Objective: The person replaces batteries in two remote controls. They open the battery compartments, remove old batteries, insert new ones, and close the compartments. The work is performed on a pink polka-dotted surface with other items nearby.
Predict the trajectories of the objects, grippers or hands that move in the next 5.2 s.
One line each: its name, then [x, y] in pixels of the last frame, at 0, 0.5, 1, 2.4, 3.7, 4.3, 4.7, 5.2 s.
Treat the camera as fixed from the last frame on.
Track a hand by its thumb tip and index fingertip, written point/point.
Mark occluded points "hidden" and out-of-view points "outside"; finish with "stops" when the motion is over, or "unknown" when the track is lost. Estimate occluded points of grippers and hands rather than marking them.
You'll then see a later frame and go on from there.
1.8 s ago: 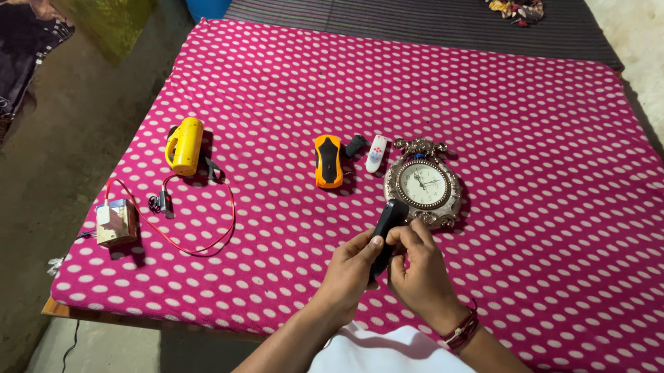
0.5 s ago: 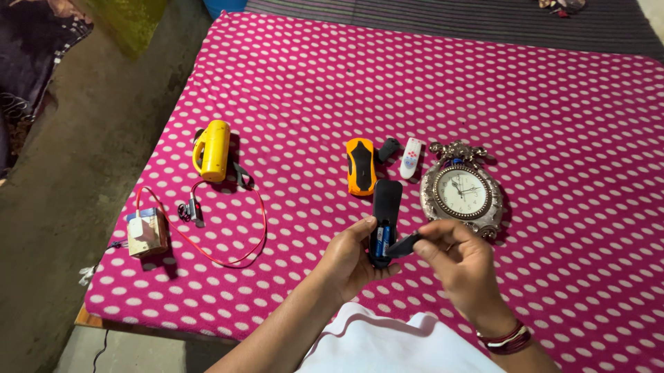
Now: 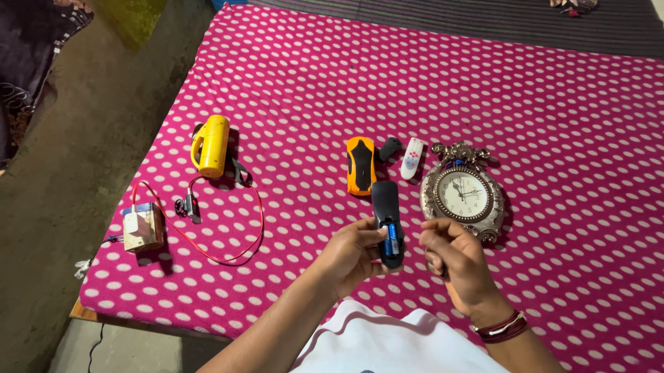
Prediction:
black battery cover: [443, 269] [433, 252] [430, 240] [418, 246] [412, 253] [414, 240] [439, 238] [438, 244]
blue battery: [388, 241] hidden hidden hidden hidden hidden hidden [362, 218]
left hand: [383, 229]/[395, 227] [391, 237]/[395, 224] [392, 234]/[398, 219] [389, 232]/[388, 228] [377, 218]/[379, 220] [374, 219]/[375, 215] [386, 228]/[389, 221] [343, 208]/[346, 207]
right hand: [426, 234]/[421, 227] [406, 247]/[400, 221] [398, 241]/[404, 224] [394, 246]/[391, 237] [398, 251]/[386, 221] [390, 238]/[389, 231] [428, 202]/[415, 206] [422, 207]/[417, 216]

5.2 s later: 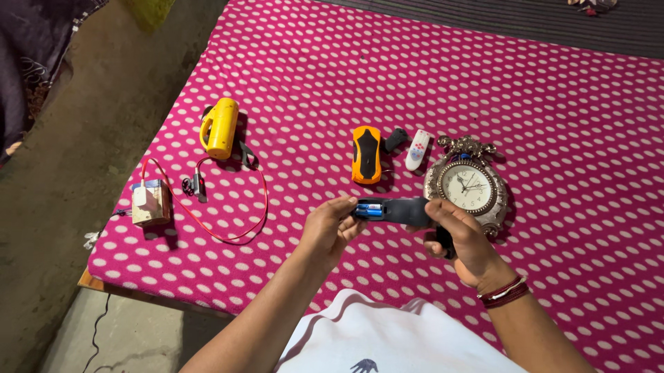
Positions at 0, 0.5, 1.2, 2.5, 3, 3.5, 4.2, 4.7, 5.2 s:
black remote control: [392, 211] [375, 205] [368, 213] [360, 220] [364, 209] [366, 201] [362, 203] [359, 214] [361, 220]
black battery cover: [445, 241] [416, 249] [406, 242] hidden hidden hidden hidden hidden hidden
left hand: [351, 201]/[354, 201] [345, 183]/[345, 174] [339, 173]/[364, 173] [334, 181]/[349, 177] [329, 174]/[346, 173] [328, 176]/[342, 173] [318, 181]/[333, 178] [315, 170]/[330, 181] [316, 170]/[333, 188]
right hand: [431, 203]/[425, 213] [387, 226]/[384, 202] [375, 253]/[383, 198] [375, 252]/[367, 203] [376, 232]/[384, 198] [381, 228]/[392, 193] [368, 232]/[384, 195] [507, 275]/[502, 263] [539, 289]/[534, 279]

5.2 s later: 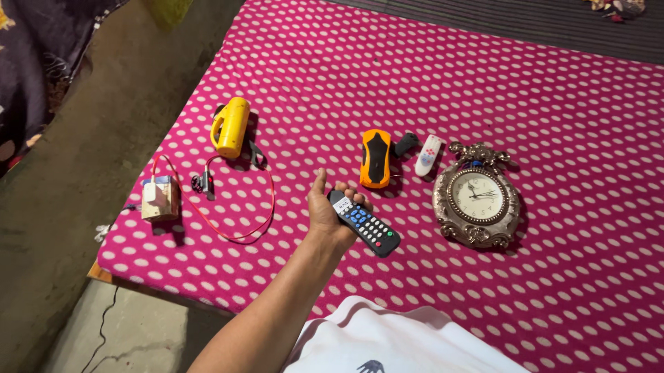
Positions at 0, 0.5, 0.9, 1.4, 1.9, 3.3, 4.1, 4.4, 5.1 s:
black remote control: [364, 222] [362, 221] [365, 226] [363, 223] [369, 212] [385, 216] [392, 217] [389, 220] [398, 198]
black battery cover: hidden hidden hidden hidden hidden [421, 262] [430, 262] [426, 263] [420, 232]
left hand: [321, 171]/[337, 189] [320, 171]/[337, 189] [320, 170]/[337, 191] [318, 165]/[336, 188] [313, 166]/[346, 179] [354, 176]/[378, 182] [400, 219]/[368, 179] [395, 213]/[370, 190] [333, 188]/[352, 193]
right hand: [544, 298]/[539, 287] [546, 300]/[542, 290] [531, 283]/[530, 276] [461, 246]/[468, 238] [372, 235]/[379, 196] [400, 221]/[382, 222] [417, 219]/[395, 227] [411, 223]/[394, 227] [384, 230]/[406, 196]

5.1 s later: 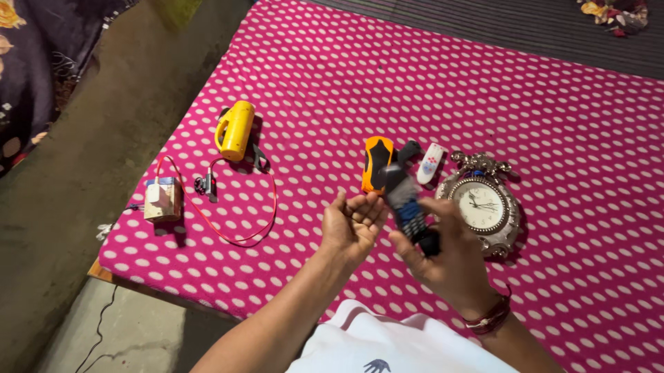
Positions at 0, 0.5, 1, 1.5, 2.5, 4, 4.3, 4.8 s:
black remote control: [408, 207] [395, 248] [374, 236] [367, 232] [372, 227] [399, 232] stops
black battery cover: [430, 242] hidden hidden hidden [420, 272] [435, 280] [429, 283] hidden
left hand: [340, 194]/[359, 200] [335, 196]/[348, 203] [341, 195]/[356, 199] [337, 198]/[353, 202] [328, 185]/[339, 196] [379, 205]/[382, 203] [384, 221]/[370, 191] [391, 224]/[375, 199]
right hand: [393, 239]/[416, 206] [387, 260]/[402, 216] [380, 254]/[390, 221] [381, 254]/[390, 224] [403, 237]/[396, 246] [420, 241]/[406, 259] [417, 244]/[405, 258] [403, 254]/[397, 260]

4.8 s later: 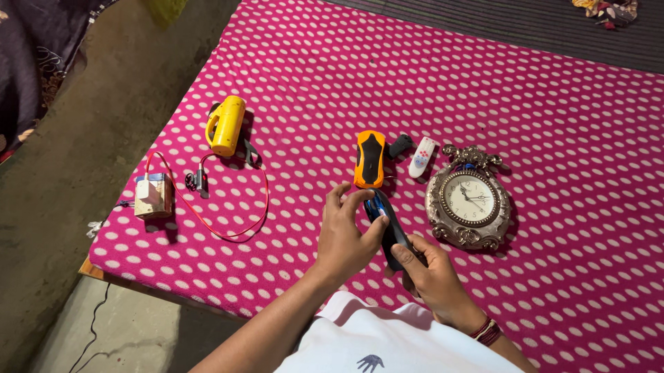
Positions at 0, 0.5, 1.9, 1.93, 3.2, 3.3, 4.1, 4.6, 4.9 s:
black remote control: [389, 230] [394, 223] [399, 228] [398, 228] [379, 222] [382, 224] [404, 232] [401, 238] [400, 242]
blue battery: hidden hidden hidden hidden hidden hidden [354, 238] [354, 219] [359, 222]
left hand: [384, 219]/[369, 194] [386, 212]/[371, 199] [389, 217]/[381, 211] [388, 217]/[381, 211] [338, 199]/[351, 204] [342, 194]/[368, 189] [363, 205]/[365, 217] [376, 235]/[388, 219] [376, 239]/[389, 221]
right hand: [396, 248]/[391, 254] [394, 244]/[392, 246] [390, 256]/[404, 243] [391, 256]/[404, 242] [385, 244]/[400, 209] [389, 239]/[402, 207] [430, 236]/[392, 250] [427, 240]/[395, 252] [424, 241]/[390, 258]

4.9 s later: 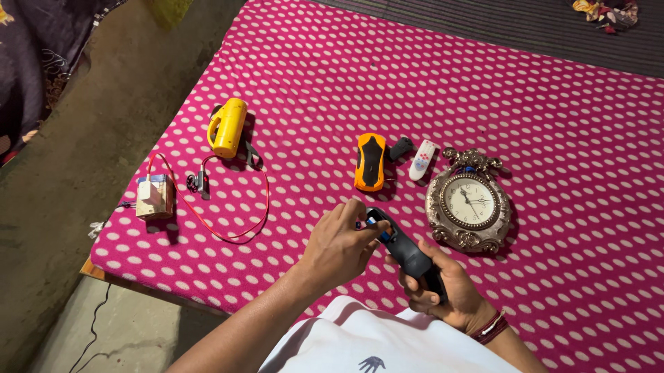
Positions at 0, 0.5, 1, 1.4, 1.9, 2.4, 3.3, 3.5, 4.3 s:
black remote control: [399, 243] [412, 251] [428, 294] [426, 306] [396, 267] [314, 253] [280, 266] [284, 264] [330, 219]
black battery cover: [436, 286] [442, 286] [457, 328] [455, 340] [427, 297] [386, 251] [340, 262] [338, 274] [338, 274]
blue battery: [359, 225] [324, 245] [317, 242] [311, 239] [304, 237] stops
left hand: [376, 241]/[389, 223] [326, 244]/[320, 236] [306, 259]/[314, 253] [315, 246]/[313, 239] [360, 254]/[383, 212] [311, 252]/[309, 237] [277, 263]/[277, 259] [281, 259]/[281, 257] [327, 222]/[320, 207]
right hand: [424, 243]/[389, 260] [431, 247]/[405, 264] [446, 292]/[422, 308] [443, 306]/[422, 325] [405, 265]/[404, 286] [371, 228]/[368, 238] [381, 235]/[413, 228] [385, 241]/[410, 237] [346, 245]/[346, 225]

